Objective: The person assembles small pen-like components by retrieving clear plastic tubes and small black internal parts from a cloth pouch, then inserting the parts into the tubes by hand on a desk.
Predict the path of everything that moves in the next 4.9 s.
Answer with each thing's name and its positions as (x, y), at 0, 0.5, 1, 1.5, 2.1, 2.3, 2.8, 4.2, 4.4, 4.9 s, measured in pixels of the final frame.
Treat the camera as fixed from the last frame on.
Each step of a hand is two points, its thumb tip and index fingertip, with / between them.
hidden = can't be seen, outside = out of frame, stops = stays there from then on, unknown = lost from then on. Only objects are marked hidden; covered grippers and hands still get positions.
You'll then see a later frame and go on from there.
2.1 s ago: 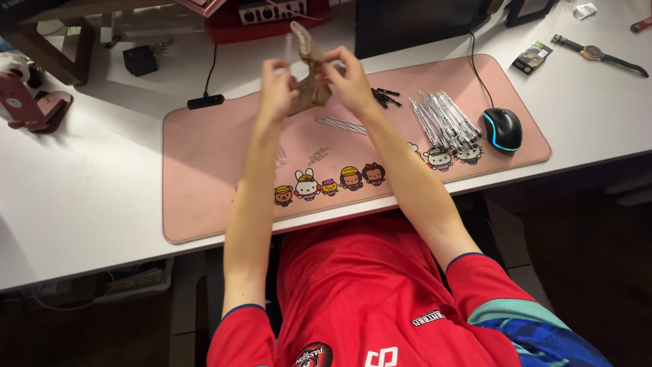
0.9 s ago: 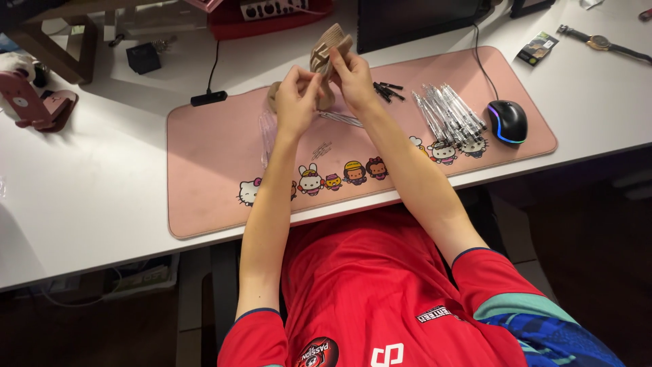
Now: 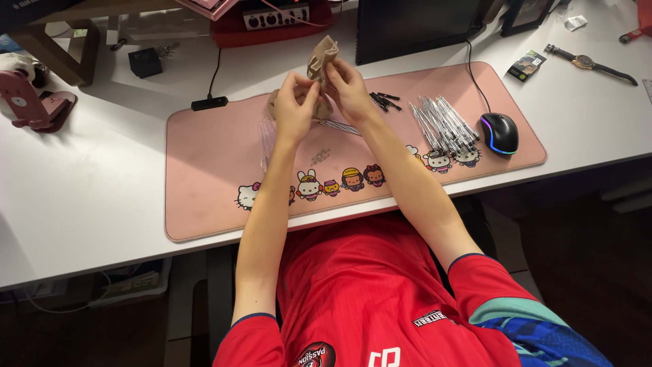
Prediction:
brown cloth sock: (320, 71) (324, 79) (321, 85) (324, 82) (326, 83) (324, 83) (322, 84) (327, 81) (326, 77) (324, 75)
clear plastic pen barrel: (315, 75) (314, 82) (304, 78) (307, 80) (309, 79) (305, 69) (285, 64) (326, 81) stops
left hand: (318, 83)/(312, 89) (319, 86)/(313, 87) (295, 70)/(301, 82) (302, 72)/(306, 88) (304, 73)/(307, 90) (304, 73)/(304, 70) (293, 72)/(300, 71) (328, 91)/(318, 96) (322, 87)/(314, 94) (322, 90)/(313, 95)
right hand: (327, 64)/(318, 63) (338, 58)/(329, 54) (332, 62)/(324, 56) (339, 57)/(332, 55) (342, 56)/(334, 55) (338, 57)/(330, 58) (329, 62)/(322, 60) (335, 58)/(327, 68) (331, 62)/(328, 57) (331, 60)/(326, 55)

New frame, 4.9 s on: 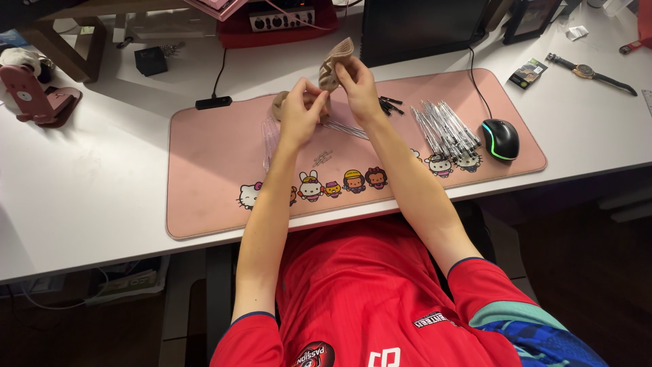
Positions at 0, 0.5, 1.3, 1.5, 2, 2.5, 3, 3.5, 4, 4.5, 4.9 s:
brown cloth sock: (329, 77) (328, 77) (331, 76) (332, 77) (332, 76) (320, 76) (324, 81) (331, 76) (322, 77) (329, 100) (323, 99)
clear plastic pen barrel: (330, 84) (329, 81) (331, 83) (332, 81) (332, 79) (325, 80) (326, 81) (330, 80) (330, 59) (330, 55) (321, 41)
left hand: (327, 93)/(318, 97) (327, 95)/(316, 96) (327, 94)/(318, 98) (327, 93)/(319, 98) (325, 92)/(320, 99) (322, 92)/(315, 96) (324, 89)/(321, 98) (324, 88)/(320, 96) (318, 85)/(316, 94) (337, 54)/(331, 52) (329, 34)/(323, 41)
right hand: (336, 63)/(332, 58) (342, 60)/(331, 63) (346, 58)/(337, 57) (347, 59)/(341, 54) (344, 59)/(336, 58) (331, 69)/(324, 64) (332, 66)/(327, 67) (345, 58)/(341, 55) (322, 73)/(318, 69) (323, 76)/(317, 59) (322, 79)/(323, 79)

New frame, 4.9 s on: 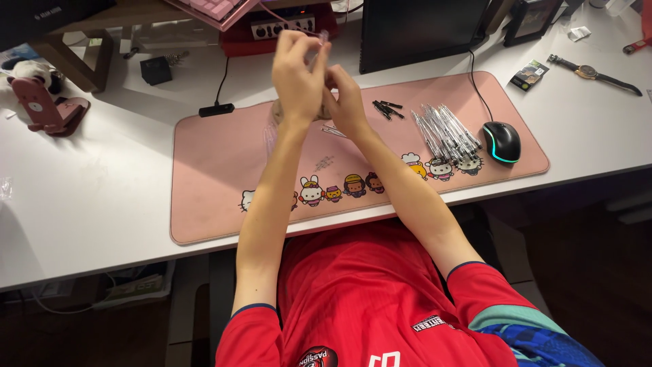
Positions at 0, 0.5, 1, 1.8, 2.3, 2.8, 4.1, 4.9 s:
brown cloth sock: (322, 106) (310, 92) (304, 94) stops
clear plastic pen barrel: (319, 49) (239, 42) (256, 60) (261, 65) (325, 107) stops
left hand: (327, 43)/(321, 50) (239, 41)/(251, 47) (258, 73)/(262, 55) (265, 76)/(270, 63) (327, 109)/(331, 100) (329, 108)/(336, 103) (323, 102)/(328, 95) (326, 104)/(335, 97)
right hand: (322, 86)/(323, 86) (316, 50)/(315, 51) (316, 143)/(319, 143) (321, 122)/(321, 123) (351, 74)/(352, 62) (351, 72)/(350, 72) (337, 87)/(330, 74) (340, 82)/(334, 80)

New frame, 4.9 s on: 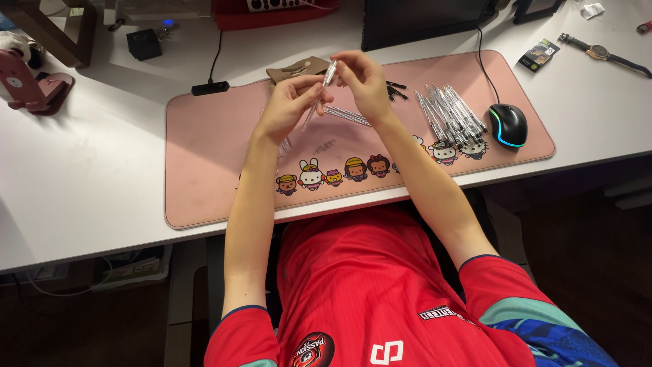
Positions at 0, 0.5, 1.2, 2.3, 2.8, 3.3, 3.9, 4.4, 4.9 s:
brown cloth sock: (298, 69) (298, 69) (298, 69) (298, 69) (298, 69) (298, 69) (311, 66) (318, 60) (308, 56)
clear plastic pen barrel: (321, 90) (337, 79) (325, 96) (307, 109) (304, 122) stops
thin white pen refill: hidden hidden hidden hidden (327, 81) (287, 50) (271, 44) (281, 51) (304, 55)
left hand: (322, 86)/(332, 78) (318, 82)/(334, 94) (329, 93)/(335, 97) (314, 110)/(308, 99) (315, 88)/(315, 91) (290, 70)/(298, 79) (278, 64)/(291, 72) (288, 69)/(291, 80) (305, 76)/(308, 88)
right hand: (338, 62)/(331, 60) (362, 47)/(357, 44) (337, 67)/(333, 65) (350, 106)/(354, 102) (342, 77)/(345, 77) (291, 42)/(285, 38) (329, 32)/(329, 30) (328, 47)/(328, 43) (310, 69)/(308, 65)

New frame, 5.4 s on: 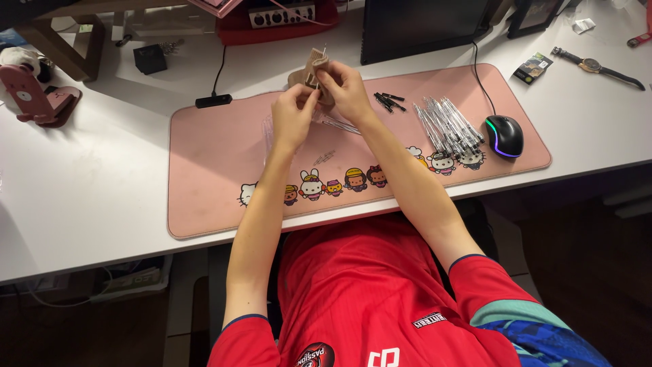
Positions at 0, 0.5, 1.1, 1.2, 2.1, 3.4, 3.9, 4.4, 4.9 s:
left hand: (318, 92)/(320, 99) (318, 92)/(320, 98) (318, 92)/(317, 99) (319, 94)/(318, 100) (303, 82)/(300, 73) (313, 85)/(311, 87) (324, 95)/(319, 93) (316, 89)/(315, 92) (315, 89)/(315, 91)
right hand: (318, 70)/(315, 76) (321, 68)/(316, 71) (325, 64)/(320, 65) (323, 66)/(324, 66) (331, 62)/(328, 59) (316, 77)/(315, 76) (323, 68)/(319, 72) (315, 77)/(314, 73) (317, 71)/(315, 67)

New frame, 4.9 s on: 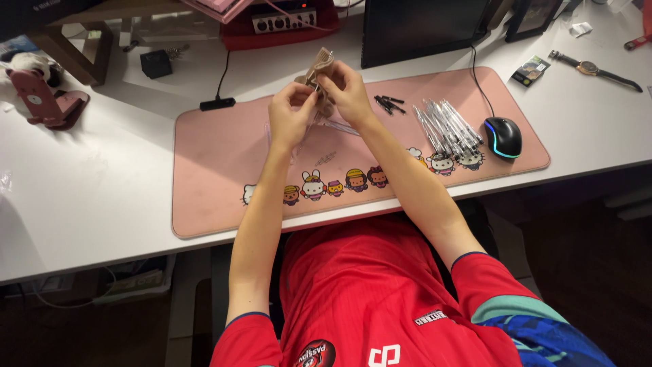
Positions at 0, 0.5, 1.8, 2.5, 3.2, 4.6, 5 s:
brown cloth sock: (318, 77) (306, 69) (304, 72) (311, 73) stops
clear plastic pen barrel: (307, 133) (307, 133) (307, 133) (307, 133) (314, 117) (313, 104) (320, 107)
thin white pen refill: (320, 75) (303, 71) (273, 49) (329, 81) (350, 78) (361, 73) (366, 67)
left hand: (315, 93)/(315, 95) (304, 85)/(303, 88) (278, 72)/(277, 75) (324, 97)/(323, 100) (318, 112)/(309, 111) (313, 106)/(312, 89) (326, 105)/(329, 102)
right hand: (318, 75)/(316, 72) (303, 50)/(299, 54) (323, 67)/(320, 62) (335, 67)/(329, 71) (361, 57)/(358, 51) (369, 55)/(370, 45) (384, 49)/(387, 43)

